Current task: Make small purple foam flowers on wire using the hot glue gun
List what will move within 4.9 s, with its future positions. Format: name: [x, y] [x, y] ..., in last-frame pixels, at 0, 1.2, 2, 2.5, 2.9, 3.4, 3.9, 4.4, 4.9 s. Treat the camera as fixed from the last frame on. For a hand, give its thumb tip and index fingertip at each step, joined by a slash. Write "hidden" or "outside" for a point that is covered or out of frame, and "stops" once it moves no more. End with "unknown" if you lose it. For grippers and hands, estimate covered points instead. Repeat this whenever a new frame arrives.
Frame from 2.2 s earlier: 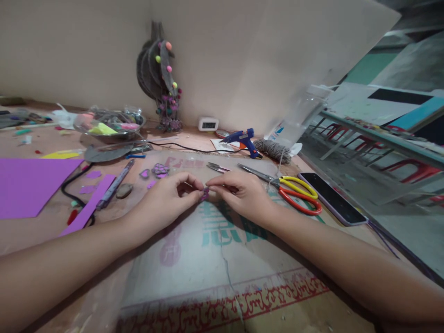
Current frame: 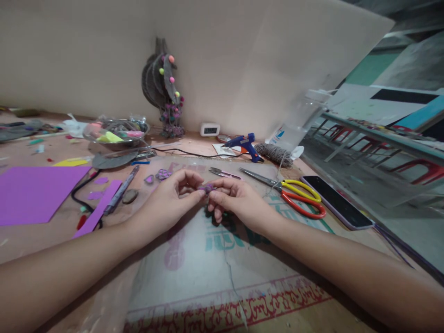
left hand: [205, 188]/[203, 184] [205, 190]/[207, 193] [207, 193]/[207, 195] [210, 191]/[208, 195] [206, 184]/[210, 185] [207, 187]/[206, 197] [204, 181]/[208, 189] [208, 191]/[210, 193] [207, 192]/[208, 196]
right hand: [209, 194]/[204, 189] [212, 193]/[211, 180] [215, 188]/[209, 185] [212, 191]/[211, 194] [212, 189]/[214, 195] [209, 195]/[211, 200] [212, 187]/[211, 196] stops

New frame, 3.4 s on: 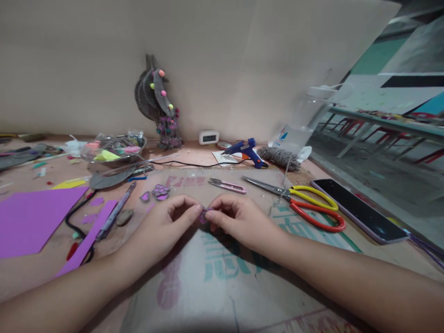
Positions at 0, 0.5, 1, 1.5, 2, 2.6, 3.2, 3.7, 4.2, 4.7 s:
small purple foam flower on a strand: [203, 216] [204, 211] [205, 211] [206, 212] [206, 209] [208, 209] [208, 209] [204, 210] [203, 217] [208, 209]
left hand: [202, 206]/[202, 216] [198, 199]/[205, 207] [203, 210]/[207, 211] [203, 211]/[205, 214] [205, 210]/[209, 212] [210, 211]/[210, 215] [205, 209]/[208, 215] [202, 207]/[205, 212] [202, 204]/[202, 218] [204, 209]/[205, 215]
right hand: [205, 214]/[207, 220] [208, 205]/[208, 215] [208, 205]/[209, 213] [210, 206]/[210, 214] [211, 204]/[212, 211] [212, 205]/[210, 211] [211, 205]/[212, 212] [211, 205]/[211, 213] [209, 209]/[207, 217] [212, 200]/[211, 212]

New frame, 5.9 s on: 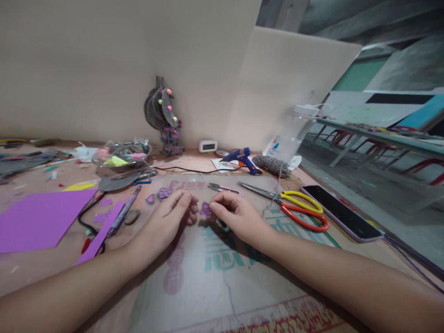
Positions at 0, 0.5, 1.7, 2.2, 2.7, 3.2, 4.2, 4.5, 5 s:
small purple foam flower on a strand: [205, 210] [207, 206] [203, 203] [203, 202] [202, 200] [202, 200] [202, 205] stops
blue hot glue gun: [240, 157] [240, 157] [240, 157] [240, 157] [240, 156] [248, 154] [244, 184] [252, 193] [243, 207]
left hand: [192, 193]/[197, 204] [203, 207]/[206, 209] [199, 205]/[198, 213] [200, 206]/[199, 212] [200, 201]/[195, 207] [200, 202]/[194, 208] [198, 208]/[194, 214] [193, 209]/[191, 212] [197, 208]/[192, 213]
right hand: [210, 205]/[211, 211] [211, 201]/[213, 210] [218, 201]/[212, 191] [238, 171]/[239, 171] [247, 168]/[249, 157] [248, 164]/[250, 162] [232, 198]/[233, 197] [236, 205]/[235, 205] [234, 220]/[234, 222]

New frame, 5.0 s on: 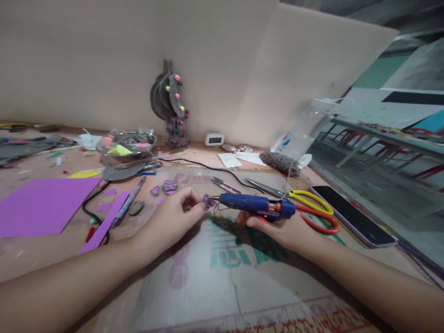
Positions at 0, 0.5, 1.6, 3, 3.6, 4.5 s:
blue hot glue gun: [257, 205] [255, 205] [254, 206] [248, 149] [247, 154] [247, 154]
right hand: [244, 218]/[244, 220] [244, 218]/[246, 219] [241, 220]/[242, 216] [245, 156]/[249, 157] [219, 196]/[216, 179] [217, 195]/[216, 199]

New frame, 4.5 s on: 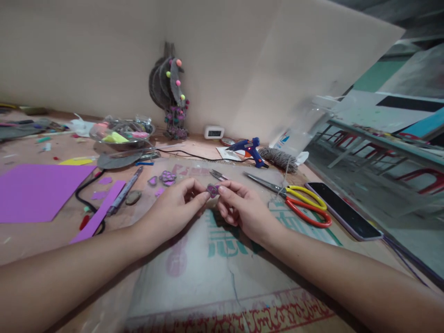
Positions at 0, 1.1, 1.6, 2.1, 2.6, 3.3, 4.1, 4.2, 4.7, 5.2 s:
blue hot glue gun: [248, 148] [248, 148] [248, 148] [248, 148] [248, 148] [248, 148] [248, 148] [248, 148] [247, 146] [272, 147]
right hand: [218, 186]/[216, 191] [218, 187]/[217, 194] [215, 191]/[220, 199] [214, 192]/[219, 200] [222, 188]/[215, 186] [221, 189]/[221, 197] [248, 161]/[254, 176] [256, 158]/[258, 168] [249, 154]/[252, 152] [257, 158]/[255, 156]

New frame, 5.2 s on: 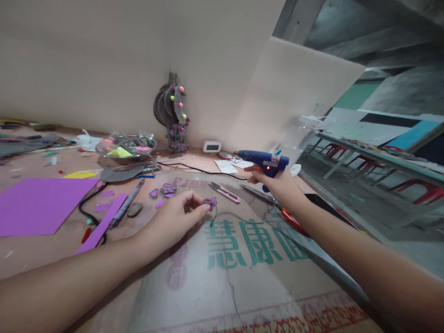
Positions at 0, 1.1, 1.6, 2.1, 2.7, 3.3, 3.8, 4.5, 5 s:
blue hot glue gun: [264, 161] [253, 212] [253, 212] [253, 213] [252, 212] [252, 210] [253, 210] [252, 210] [258, 205]
right hand: [252, 171]/[250, 169] [238, 223]/[246, 221] [239, 221]/[249, 222] [239, 222]/[250, 222] [239, 221]/[249, 221] [240, 218]/[246, 218] [241, 218]/[245, 217] [241, 218]/[244, 217] [247, 212]/[248, 213]

